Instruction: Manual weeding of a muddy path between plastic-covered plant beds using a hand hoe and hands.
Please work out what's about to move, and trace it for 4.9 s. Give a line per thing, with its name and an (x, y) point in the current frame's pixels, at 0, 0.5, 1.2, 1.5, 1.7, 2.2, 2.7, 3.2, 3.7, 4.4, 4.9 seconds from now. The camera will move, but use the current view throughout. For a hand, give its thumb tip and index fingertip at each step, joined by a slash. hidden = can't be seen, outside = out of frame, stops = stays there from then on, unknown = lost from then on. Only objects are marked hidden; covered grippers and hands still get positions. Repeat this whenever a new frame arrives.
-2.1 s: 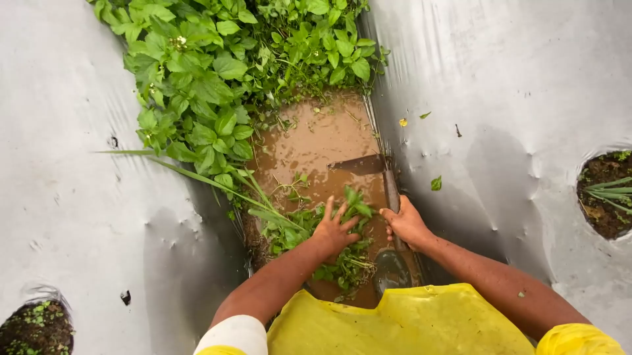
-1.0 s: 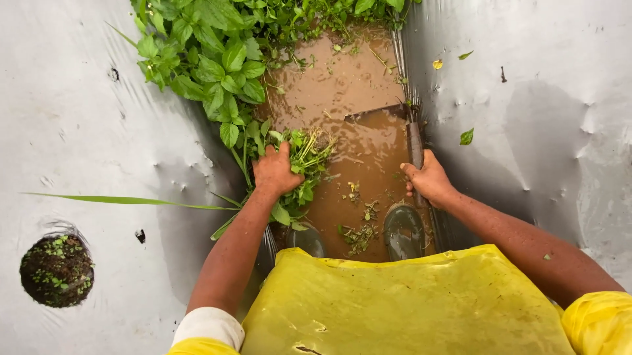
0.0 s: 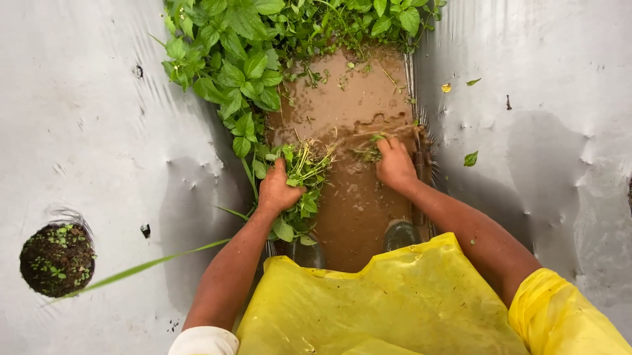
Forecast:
weed bunch with long grass blade and pale roots: (296, 185) (312, 185) (321, 168) (328, 168) (327, 166) (285, 172) (216, 241) outside outside hidden hidden
left hand: (304, 188)/(286, 166) (326, 190)/(302, 170) (349, 178)/(303, 144) (345, 180)/(315, 148) (338, 172)/(317, 154) (291, 177)/(264, 151) (220, 251)/(180, 218) outside outside outside (102, 246)/(92, 243)
right hand: (377, 163)/(377, 147) (346, 192)/(342, 180) (361, 159)/(357, 150) (370, 160)/(365, 153) (367, 155)/(357, 153) (377, 167)/(378, 155) (291, 198)/(288, 188) outside outside (229, 328)/(240, 314) (263, 273)/(270, 270)

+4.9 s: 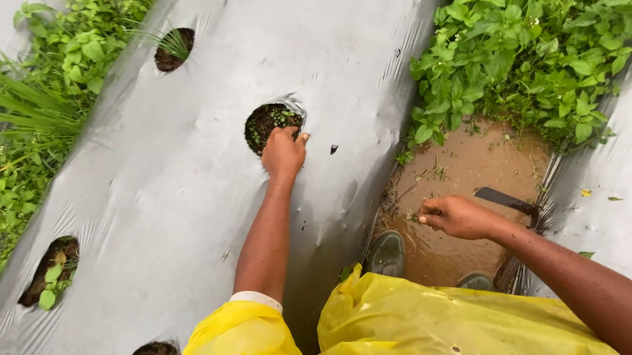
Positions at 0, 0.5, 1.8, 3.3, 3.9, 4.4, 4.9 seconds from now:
hand hoe with wooden handle: (523, 209) (523, 209) (523, 209) (519, 176) (491, 185) (470, 189) (456, 182)
left hand: (304, 137)/(295, 132) (281, 119)/(272, 115) (397, 159)/(396, 162) (423, 174)/(425, 176) (424, 171)/(426, 174) (400, 188)/(399, 192) (403, 167)/(402, 166)
right hand: (424, 220)/(422, 223) (438, 212)/(435, 213) (511, 245)/(525, 238) (513, 182)/(517, 182) (484, 185)/(484, 189) (465, 192)/(465, 194) (448, 190)/(449, 191)

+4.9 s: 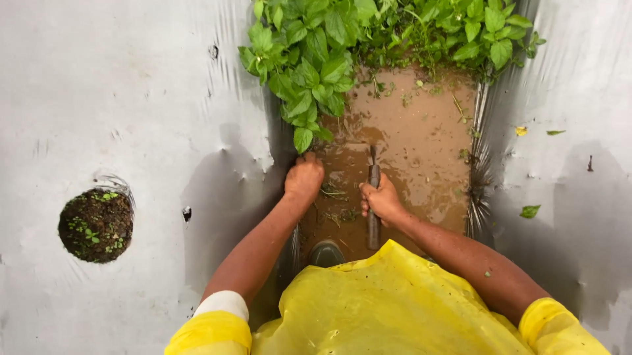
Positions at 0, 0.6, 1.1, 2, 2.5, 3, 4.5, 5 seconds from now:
hand hoe with wooden handle: (373, 170) (375, 166) (386, 143) (400, 164) (444, 199) (453, 197) (434, 84) (427, 71)
left hand: (313, 168)/(312, 168) (316, 196)/(316, 198) (316, 196)/(316, 199) (318, 199)/(317, 198) (322, 196)/(319, 194) (319, 201)/(319, 192) unknown
right hand: (362, 188)/(366, 186) (365, 181)/(370, 178) (371, 164)/(375, 160) (391, 187)/(391, 181) (424, 214)/(431, 209) (449, 227)/(464, 219) (421, 100)/(427, 102) (424, 86)/(431, 88)

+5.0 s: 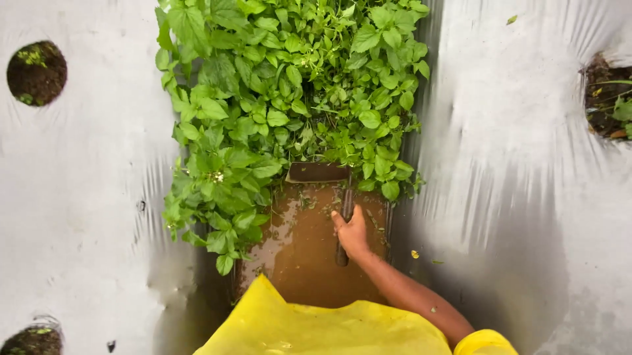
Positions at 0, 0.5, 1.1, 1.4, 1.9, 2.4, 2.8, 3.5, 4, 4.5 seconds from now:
hand hoe with wooden handle: (345, 192) (356, 198) (333, 191) (319, 166) (310, 188) (311, 181) (301, 179) (302, 176) (301, 163) (302, 169)
broadleaf weed bunch with white flowers: (219, 197) (219, 197) (219, 197) (219, 197) (194, 209) (204, 221) (202, 222) (200, 223) (210, 226) (213, 226)
right hand: (336, 213)/(347, 209) (349, 218)/(362, 213) (324, 217)/(345, 207) (315, 192)/(333, 180) (303, 203)/(312, 203) (306, 197)/(314, 194) (298, 196)/(307, 192) (298, 190)/(307, 186) (297, 182)/(307, 177) (290, 191)/(298, 188)

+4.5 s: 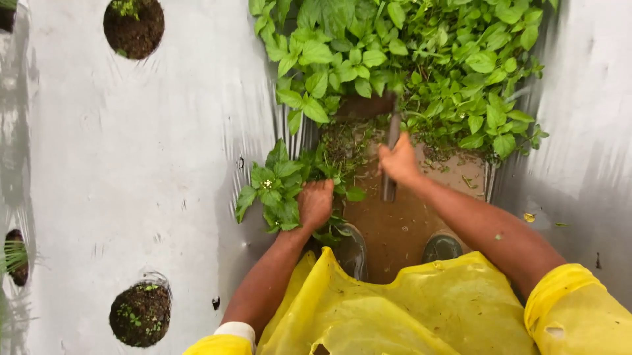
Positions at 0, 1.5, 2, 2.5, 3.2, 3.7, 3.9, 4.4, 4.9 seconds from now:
hand hoe with wooden handle: (392, 123) (386, 140) (397, 134) (385, 157) (389, 154) (385, 164) (394, 146) (376, 180) (383, 181)
broadleaf weed bunch with white flowers: (292, 187) (294, 191) (296, 194) (296, 194) (303, 195) (312, 214) (314, 220) (322, 224) (322, 231)
left hand: (329, 191)/(327, 189) (324, 197)/(326, 194) (327, 198)/(328, 194) (327, 201)/(328, 199) (334, 208)/(336, 209) (338, 230)/(344, 232) (336, 237)/(341, 238) (346, 249)/(346, 244) (344, 248)/(342, 225)
right hand: (379, 148)/(386, 145) (382, 162)/(386, 160) (382, 159)/(388, 158) (385, 170)/(387, 167) (391, 176)/(394, 172) (387, 187)/(392, 182) (385, 173)/(391, 167) (383, 198)/(389, 193) (388, 203)/(393, 199)

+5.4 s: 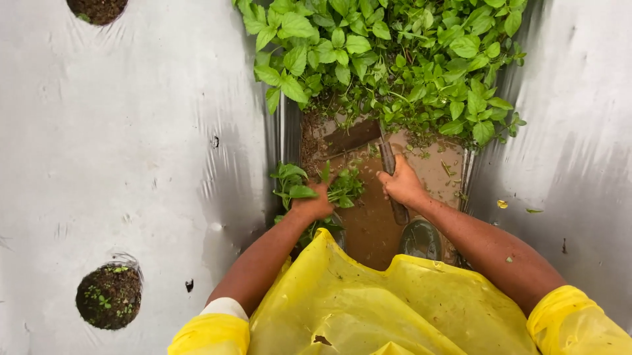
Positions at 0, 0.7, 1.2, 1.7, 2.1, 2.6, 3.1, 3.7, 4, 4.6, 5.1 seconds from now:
hand hoe with wooden handle: (383, 148) (375, 139) (369, 147) (372, 151) (372, 151) (400, 132) (401, 135) (410, 139) (420, 162) (512, 152) (562, 163)
broadleaf weed bunch with white flowers: (312, 193) (314, 211) (316, 225) (305, 204) (306, 197) (315, 129) (309, 186) (309, 136) (327, 183) (347, 151) (350, 159)
left hand: (337, 207)/(327, 187) (338, 230)/(330, 219) (338, 249)/(337, 232) (319, 218)/(311, 195) (318, 210)/(313, 200) (313, 152)/(315, 133) (307, 192)/(311, 190) (313, 149)/(315, 145) (337, 191)/(347, 189) (391, 160)/(384, 168) (420, 142)/(437, 118)
right hand: (380, 171)/(385, 167) (367, 162)/(374, 159) (362, 178)/(369, 172) (376, 175)/(380, 172) (375, 174)/(380, 172) (397, 155)/(401, 152) (398, 156)/(403, 154) (403, 159)/(410, 159) (412, 184)/(419, 184) (487, 186)/(500, 187) (523, 185)/(531, 189)

